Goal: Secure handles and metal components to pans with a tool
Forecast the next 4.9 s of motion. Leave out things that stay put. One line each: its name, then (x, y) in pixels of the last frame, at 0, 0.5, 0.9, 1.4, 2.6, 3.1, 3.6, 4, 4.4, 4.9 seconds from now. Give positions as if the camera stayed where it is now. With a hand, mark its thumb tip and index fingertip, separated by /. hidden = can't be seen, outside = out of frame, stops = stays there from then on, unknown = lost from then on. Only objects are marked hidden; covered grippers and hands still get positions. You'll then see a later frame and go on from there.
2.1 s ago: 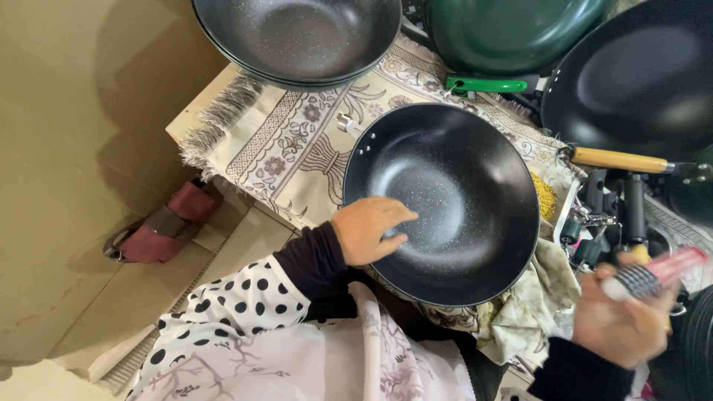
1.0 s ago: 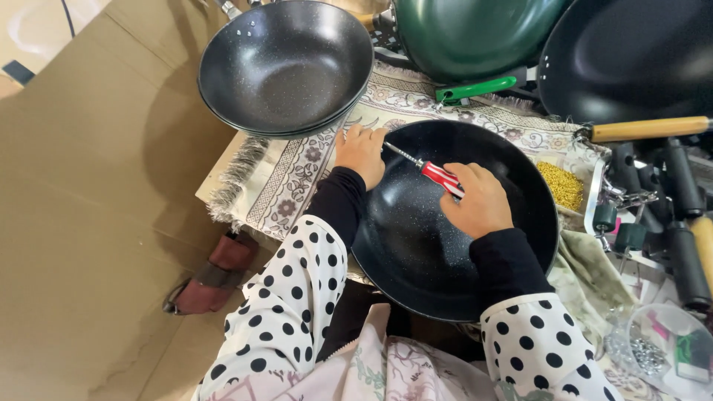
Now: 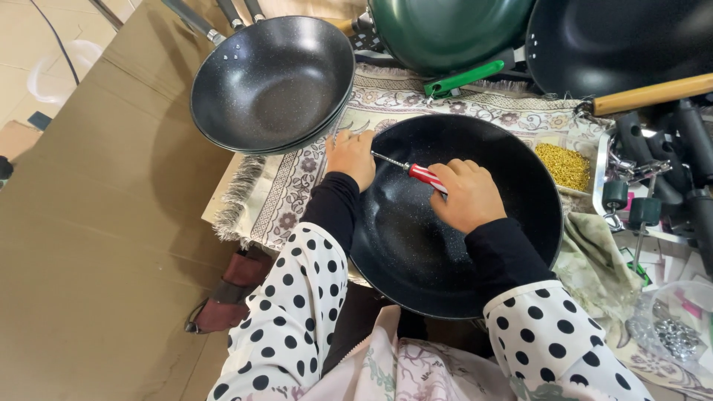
left hand: (370, 155)/(372, 138) (372, 156)/(373, 138) (371, 156)/(374, 138) (371, 157)/(374, 137) (370, 157)/(373, 139) (369, 155)/(374, 137) (368, 171)/(370, 150) (368, 169)/(371, 153) stops
right hand: (436, 195)/(432, 171) (439, 184)/(427, 173) (422, 192)/(424, 185) (428, 190)/(431, 183) (436, 177)/(433, 180) (423, 195)/(430, 176) (429, 196)/(433, 176) (425, 198)/(426, 179) (424, 198)/(425, 180) (431, 194)/(428, 177)

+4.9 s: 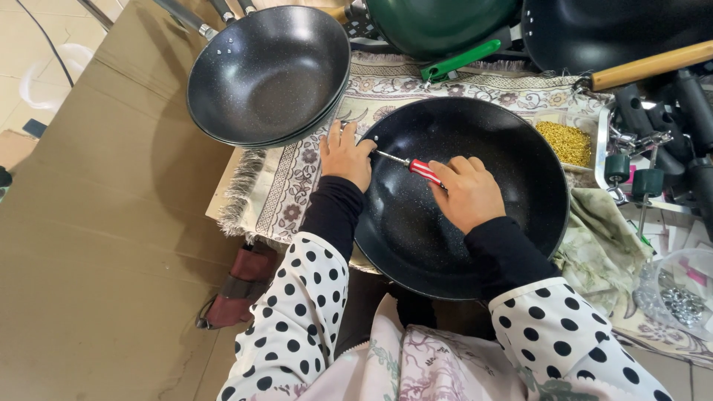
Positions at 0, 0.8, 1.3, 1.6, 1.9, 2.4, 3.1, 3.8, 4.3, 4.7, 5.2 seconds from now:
left hand: (367, 161)/(371, 150) (366, 158)/(365, 143) (364, 155)/(367, 145) (363, 151)/(365, 152) (360, 156)/(362, 156) (360, 156)/(362, 154) (360, 159)/(362, 155) (359, 160)/(362, 154) (355, 157)/(365, 147) (355, 185)/(356, 161) (350, 178)/(360, 153)
right hand: (435, 184)/(431, 166) (433, 184)/(434, 180) (435, 187)/(432, 169) (446, 183)/(439, 178) (433, 176)/(425, 164) (432, 185)/(438, 163) (439, 184)/(435, 168) (432, 180)/(441, 171) (428, 184)/(440, 184) (436, 181)/(443, 160) (428, 184)/(430, 168)

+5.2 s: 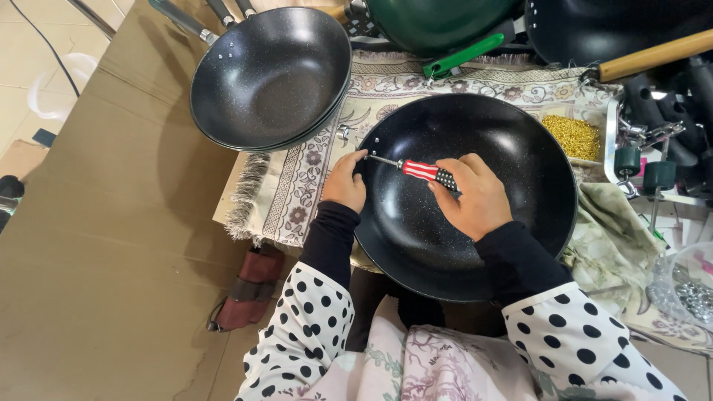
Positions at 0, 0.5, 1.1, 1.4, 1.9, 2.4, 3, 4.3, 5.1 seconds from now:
black speckled wok with metal bracket: (465, 197) (464, 196) (463, 196) (463, 196) (462, 197) (461, 197) (461, 197) (452, 198) (443, 187)
stars-and-stripes screwdriver: (418, 169) (415, 171) (416, 170) (416, 169) (413, 169) (414, 173) (414, 173) (417, 172) (653, 166)
left hand: (357, 177)/(367, 151) (356, 177)/(365, 151) (355, 177)/(364, 150) (356, 178)/(364, 150) (354, 180)/(362, 151) (353, 180)/(362, 151) (353, 179)/(361, 152) (352, 180)/(359, 153) (478, 285)/(481, 246)
right hand: (437, 180)/(439, 164) (436, 180)/(436, 163) (443, 192)/(443, 165) (444, 186)/(443, 171) (436, 183)/(441, 161) (436, 180)/(446, 169) (435, 177)/(446, 174) (436, 180)/(444, 165) (697, 197)/(692, 171)

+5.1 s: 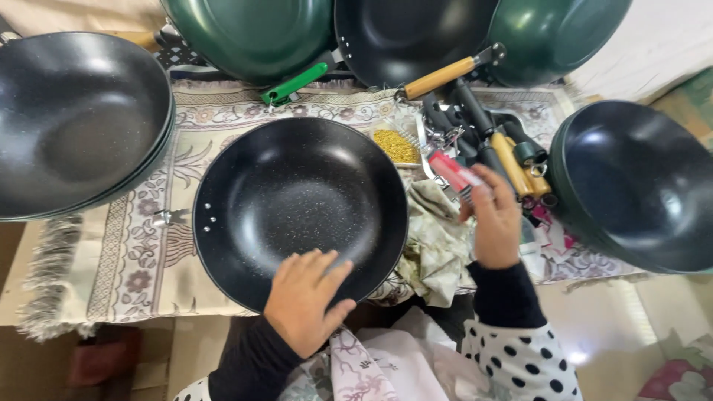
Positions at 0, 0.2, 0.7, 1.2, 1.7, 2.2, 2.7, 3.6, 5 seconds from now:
black speckled wok with metal bracket: (301, 217) (296, 213) (290, 214) (296, 215) (301, 216) (281, 215) (277, 204) (220, 238) (220, 238)
stars-and-stripes screwdriver: (449, 170) (483, 140) (470, 144) (436, 166) stops
left hand: (352, 302)/(348, 264) (368, 313)/(369, 272) (358, 309)/(369, 274) (359, 301)/(372, 280) (262, 286)/(247, 263) (228, 320)/(231, 286) (261, 302)/(258, 294) (346, 339)/(360, 329) (370, 304)/(378, 271)
right hand: (479, 188)/(473, 169) (507, 155)/(509, 145) (471, 158)/(486, 144) (379, 243)/(382, 219) (350, 298)/(349, 274) (392, 259)/(389, 242) (391, 283)/(382, 258) (380, 283)/(372, 270) (453, 179)/(457, 165)

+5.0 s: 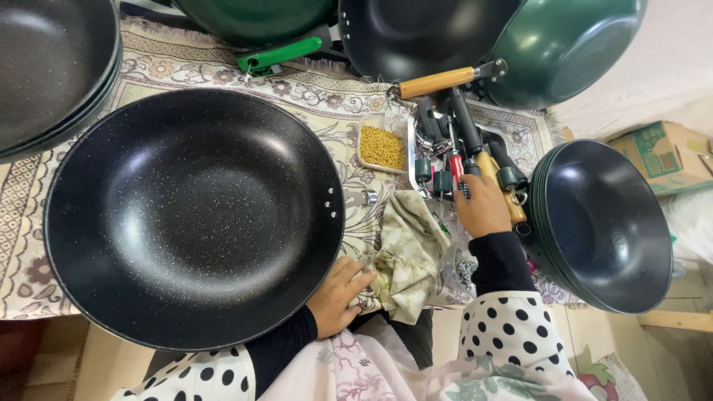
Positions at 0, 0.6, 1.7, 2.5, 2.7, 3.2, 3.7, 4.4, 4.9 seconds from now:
black speckled wok with metal bracket: (195, 219) (195, 219) (195, 219) (195, 219) (203, 210) (215, 205) (219, 203) (227, 194) (230, 194)
black pan handle: (474, 174) (472, 188) (374, 270) (376, 265) (377, 272) (371, 332) (394, 325) (378, 335) (386, 333)
left hand: (360, 308)/(375, 276) (359, 310)/(373, 279) (363, 318)/(362, 288) (335, 336)/(343, 314) (318, 336)/(325, 312) (288, 339)/(290, 332) (307, 360)/(308, 356) (319, 295)/(337, 282) (330, 296)/(341, 283)
right hand: (458, 191)/(463, 177) (472, 210)/(483, 188) (379, 291)/(385, 264) (386, 289)/(390, 266) (388, 294)/(391, 273) (385, 347)/(382, 326) (408, 346)/(408, 321) (393, 356)/(396, 332) (398, 352)/(403, 331)

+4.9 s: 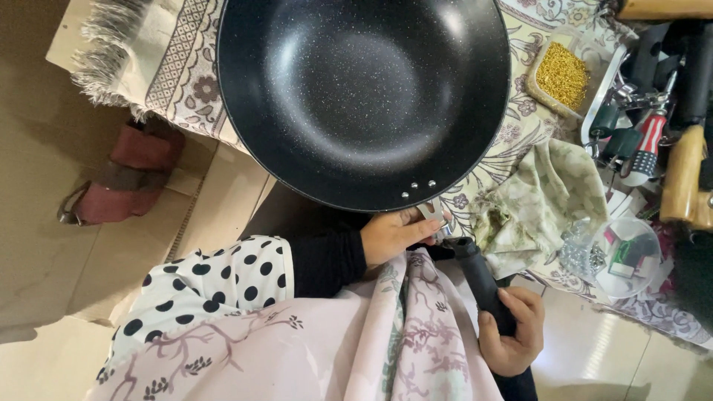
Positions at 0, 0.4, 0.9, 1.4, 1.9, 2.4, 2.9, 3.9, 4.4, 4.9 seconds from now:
black pan handle: (482, 285) (468, 270) (454, 268) (457, 270) stops
left hand: (436, 224)/(449, 216) (443, 231)/(455, 216) (443, 237)/(455, 221) (443, 242)/(454, 224) (445, 244)/(455, 225) (445, 246)/(454, 227) (445, 248)/(452, 228) (445, 249)/(453, 229) (451, 252)/(446, 234) (449, 252)/(443, 235)
right hand: (487, 309)/(502, 292) (469, 299)/(485, 278) (445, 286)/(462, 258) (449, 280)/(474, 265) (452, 279)/(477, 267) (454, 277)/(477, 267) (454, 274)/(479, 262) stops

